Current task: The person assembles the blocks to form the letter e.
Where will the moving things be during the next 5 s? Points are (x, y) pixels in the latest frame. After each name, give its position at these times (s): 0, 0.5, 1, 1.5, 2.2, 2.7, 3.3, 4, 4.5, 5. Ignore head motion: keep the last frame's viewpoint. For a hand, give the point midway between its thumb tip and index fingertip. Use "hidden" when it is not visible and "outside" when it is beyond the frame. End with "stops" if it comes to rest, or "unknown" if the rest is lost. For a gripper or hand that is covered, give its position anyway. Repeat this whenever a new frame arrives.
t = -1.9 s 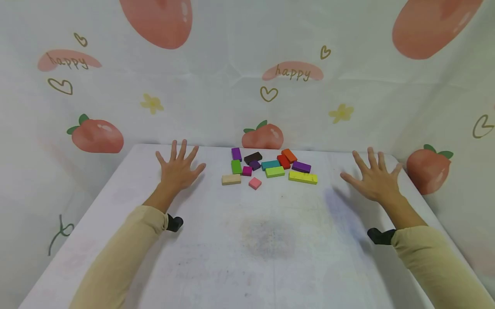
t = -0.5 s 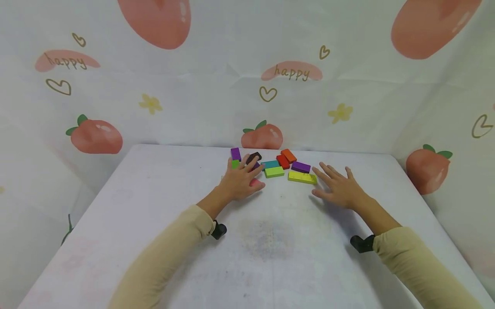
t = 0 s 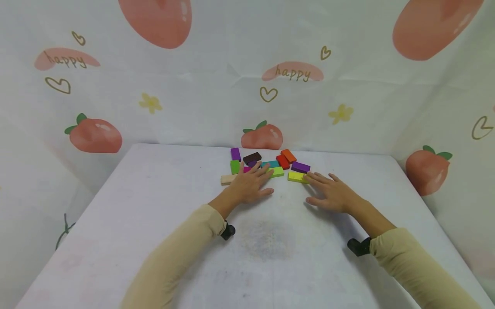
lime green block: (275, 172) (276, 176) (277, 181) (280, 194) hidden hidden hidden hidden (280, 216) (280, 216)
long yellow block: (301, 178) (301, 177) (303, 185) (306, 195) (307, 209) (306, 216) stops
right hand: (304, 189) (305, 192) (309, 201) (312, 213) (313, 230) (313, 238) stops

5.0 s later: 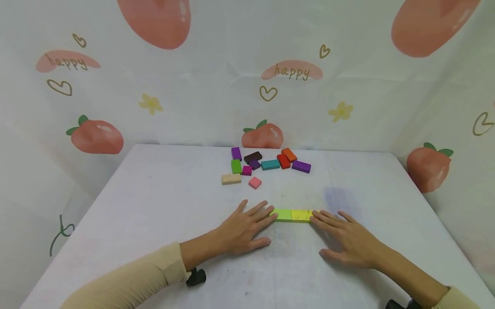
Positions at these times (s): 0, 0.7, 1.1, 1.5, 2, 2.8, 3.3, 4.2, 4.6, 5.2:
small light pink block: (255, 183) (255, 183) (255, 183) (256, 183) (255, 188) (254, 201) (258, 208) (263, 214) stops

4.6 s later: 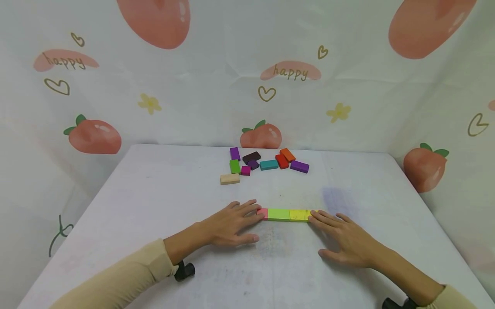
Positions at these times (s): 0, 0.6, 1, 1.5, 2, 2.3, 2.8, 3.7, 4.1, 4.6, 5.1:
purple rectangular block: (299, 167) (299, 167) (299, 167) (299, 167) (299, 167) (299, 167) (299, 167) (303, 173) (308, 178) (312, 186) (315, 192)
left hand: (259, 229) (261, 229) (270, 232) stops

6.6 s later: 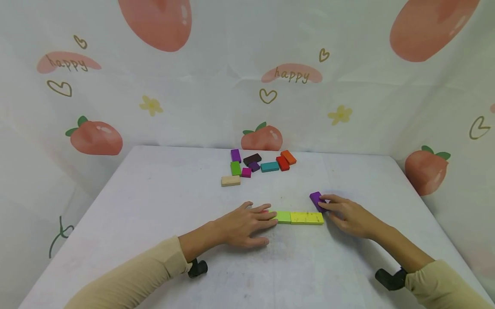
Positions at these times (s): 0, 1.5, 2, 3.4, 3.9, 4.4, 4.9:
orange block: (288, 157) (288, 157) (288, 157) (288, 157) (293, 164) (297, 174) (298, 175)

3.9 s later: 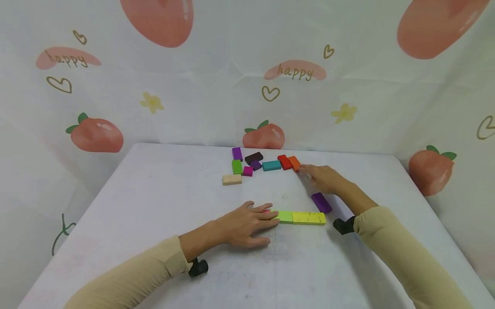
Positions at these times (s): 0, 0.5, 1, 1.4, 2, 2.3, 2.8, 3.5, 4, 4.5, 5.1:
orange block: (295, 163) (299, 173) (301, 175) (301, 175) (304, 180) (304, 183) (306, 185) stops
right hand: (303, 175) (307, 184) (304, 177) (302, 179) (307, 184) (307, 187) stops

